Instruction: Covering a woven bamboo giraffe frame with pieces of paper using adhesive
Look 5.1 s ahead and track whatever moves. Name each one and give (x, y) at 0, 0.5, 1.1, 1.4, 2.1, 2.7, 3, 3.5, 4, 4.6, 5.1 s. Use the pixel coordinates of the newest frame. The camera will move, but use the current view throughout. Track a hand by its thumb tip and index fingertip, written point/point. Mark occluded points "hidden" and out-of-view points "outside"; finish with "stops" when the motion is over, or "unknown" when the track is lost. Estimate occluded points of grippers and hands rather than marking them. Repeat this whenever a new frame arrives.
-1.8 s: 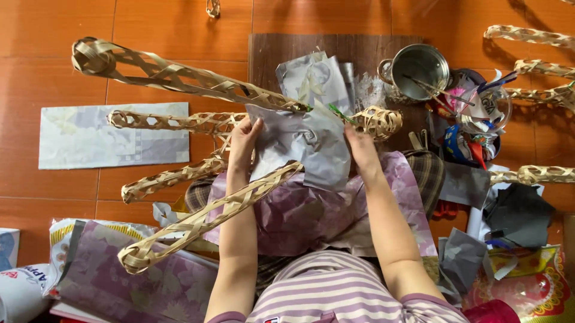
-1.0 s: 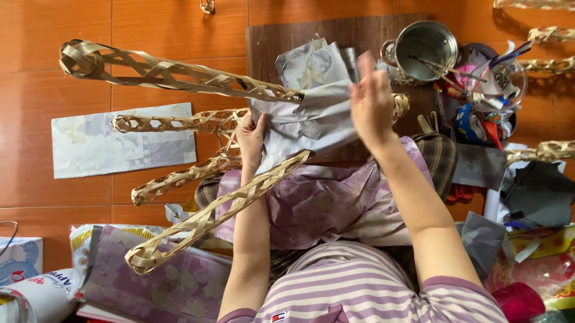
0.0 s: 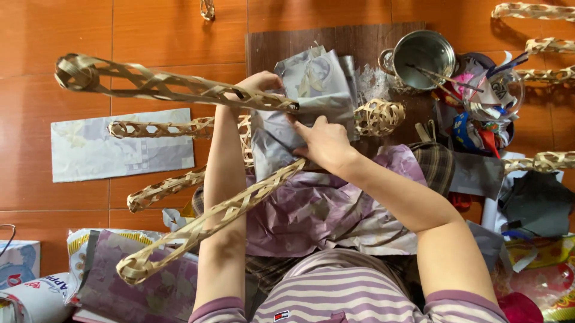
woven bamboo giraffe frame: (247, 139) (227, 139) (228, 138) (225, 154) (224, 162) (226, 160) (226, 156) (232, 140) (230, 140) (235, 146) (250, 150)
grey patterned paper piece: (286, 127) (286, 127) (275, 132) (263, 128) (285, 136) (277, 123) (267, 132) (267, 118) (268, 118) (291, 147) (316, 150)
left hand: (280, 104)/(281, 91) (274, 93)/(264, 76) (259, 142)/(244, 122) (284, 142)/(278, 123) (281, 114)/(291, 116) (277, 133)/(273, 121) (307, 155)/(285, 133) (287, 152)/(270, 131) (303, 160)/(284, 144) (306, 130)/(309, 111) (313, 148)/(313, 122)
right hand: (295, 153)/(296, 122) (293, 153)/(294, 115) (293, 153)/(291, 113) (293, 156)/(283, 119) (288, 159)/(286, 121) (291, 116)/(289, 98) (291, 106)/(287, 90) (290, 93)/(288, 77) (284, 93)/(284, 75) (309, 151)/(308, 124) (329, 120)/(326, 113)

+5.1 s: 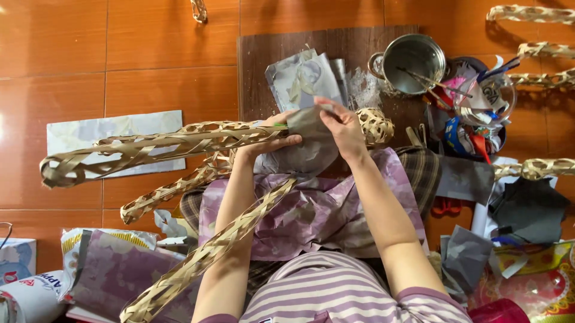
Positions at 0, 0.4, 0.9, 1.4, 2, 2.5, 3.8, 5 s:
woven bamboo giraffe frame: (235, 144) (235, 149) (233, 150) (229, 146) (249, 107) (245, 95) (247, 99) (251, 101)
grey patterned paper piece: (304, 144) (303, 147) (291, 155) (287, 151) (251, 102) (236, 100) (231, 105) (241, 103)
left hand: (301, 141)/(302, 115) (301, 134)/(301, 123) (302, 130)/(292, 93) (295, 119)/(299, 113) (195, 82)/(230, 47) (182, 87)/(216, 55) (180, 89)/(215, 58) (194, 91)/(224, 62)
right hand: (316, 112)/(312, 104) (315, 111)/(318, 89) (296, 146)/(296, 115) (300, 113)/(293, 95) (291, 147)/(303, 120) (272, 141)/(280, 123) (277, 135)/(277, 135) (285, 128)/(285, 133)

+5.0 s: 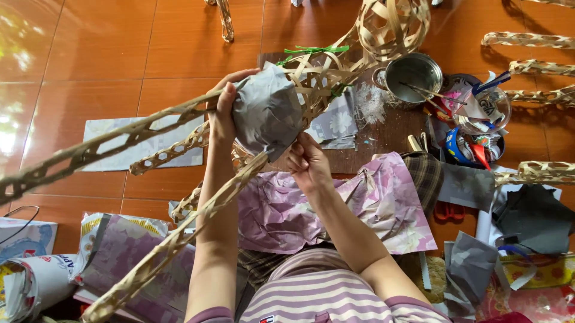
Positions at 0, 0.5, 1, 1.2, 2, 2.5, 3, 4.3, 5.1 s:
woven bamboo giraffe frame: (274, 117) (267, 68) (161, 56) (194, 99) (217, 84) stops
grey patterned paper piece: (267, 112) (241, 61) (106, 72) (163, 111) (195, 88) stops
grey floral paper piece: (334, 121) (334, 121) (334, 121) (334, 121) (334, 121) (334, 121) (335, 67) (300, 104) (284, 104)
wooden glue sticks: (431, 95) (431, 95) (431, 95) (431, 95) (431, 95) (431, 95) (431, 95) (406, 101) (301, 129)
left hand: (234, 88)/(258, 72) (165, 28)/(191, 23) (122, 108)/(138, 91) (144, 133)/(156, 117) (228, 133)/(230, 132) (310, 165)/(310, 165) (323, 159)/(309, 158) (313, 162)/(311, 160) (309, 164)/(309, 163)
right hand: (303, 136)/(303, 140) (292, 97)/(278, 98) (271, 149)/(259, 147) (284, 176)/(281, 147) (286, 152)/(285, 151) (328, 164)/(326, 147) (350, 154)/(347, 147) (412, 125)/(407, 123) (317, 154)/(308, 138)

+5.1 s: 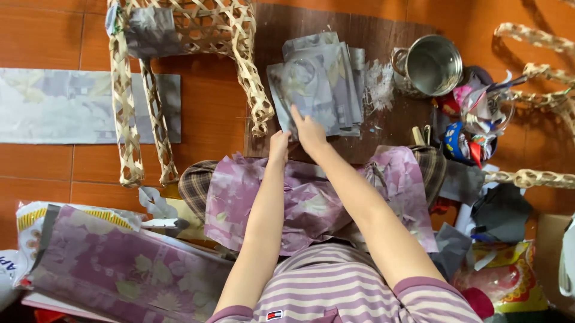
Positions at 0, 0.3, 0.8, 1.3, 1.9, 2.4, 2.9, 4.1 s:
grey floral paper piece: (301, 94) (297, 99) (293, 99) (296, 101) (293, 101) (295, 102) (295, 99) (307, 114)
wooden glue sticks: (289, 97) (291, 120) (303, 117) (335, 155) (317, 90) (334, 128) (301, 132) (438, 104)
left hand: (290, 133)/(289, 130) (285, 133)/(283, 129) (282, 130)/(279, 129) (277, 132)/(276, 131) (276, 134)/(276, 132) (277, 134)/(274, 133) (276, 135)/(275, 134) (305, 133)/(303, 139)
right hand: (304, 126)/(294, 106) (316, 151)/(301, 131) (317, 140)/(315, 138) (351, 176)/(351, 168) (327, 118)/(328, 103) (354, 152)/(353, 153) (329, 154)/(317, 139) (319, 144)/(310, 129)

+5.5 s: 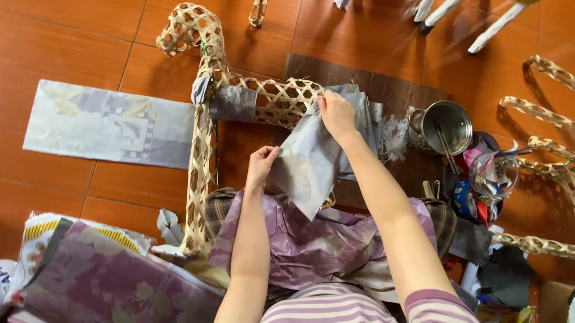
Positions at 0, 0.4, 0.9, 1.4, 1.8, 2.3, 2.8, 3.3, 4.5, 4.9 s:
grey floral paper piece: (307, 163) (310, 158) (307, 150) (298, 147) (306, 130) (312, 134) (318, 130) (318, 130) (314, 145) (318, 133)
left hand: (278, 148)/(279, 151) (277, 146)/(278, 149) (280, 147)/(279, 147) (276, 148)/(274, 146) (308, 136)/(302, 122) (326, 140)/(306, 125) (330, 137)/(317, 128) (330, 137)/(315, 128) (321, 141)/(306, 135) (312, 144)/(317, 147)
right hand: (319, 99)/(326, 103) (311, 101)/(322, 105) (320, 92)/(325, 96) (299, 130)/(323, 106) (298, 131)/(329, 110) (349, 157)/(329, 158) (320, 177)/(309, 177) (318, 186)/(313, 182) (330, 156)/(336, 154) (316, 150)/(317, 147)

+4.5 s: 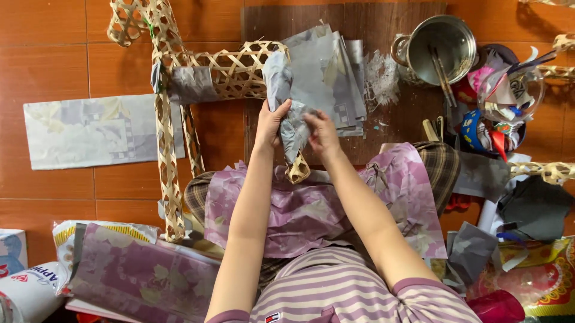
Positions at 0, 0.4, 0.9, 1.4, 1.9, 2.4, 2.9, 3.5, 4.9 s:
woven bamboo giraffe frame: (220, 77) (222, 72) (214, 63) (168, 59) stops
grey floral paper piece: (287, 103) (283, 91) (276, 86) (231, 80) stops
pale grey paper piece: (314, 76) (314, 76) (314, 76) (307, 81) (293, 85) (318, 101) (301, 100) stops
wooden glue sticks: (442, 77) (442, 77) (442, 77) (442, 77) (442, 77) (448, 55) (431, 74) (295, 84) (331, 122)
left hand: (290, 99)/(278, 94) (275, 106)/(287, 107) (265, 98)/(276, 100) (219, 114)/(209, 100) (301, 116)/(295, 117) (302, 129)/(304, 121) (290, 125)/(289, 126) stops
right hand: (303, 113)/(310, 109) (279, 112)/(280, 108) (312, 111)/(313, 98) (300, 126)/(303, 101) (299, 129)/(298, 116) (434, 67)/(441, 64) (439, 103)/(426, 99) (317, 121)/(313, 107) (351, 142)/(350, 141)

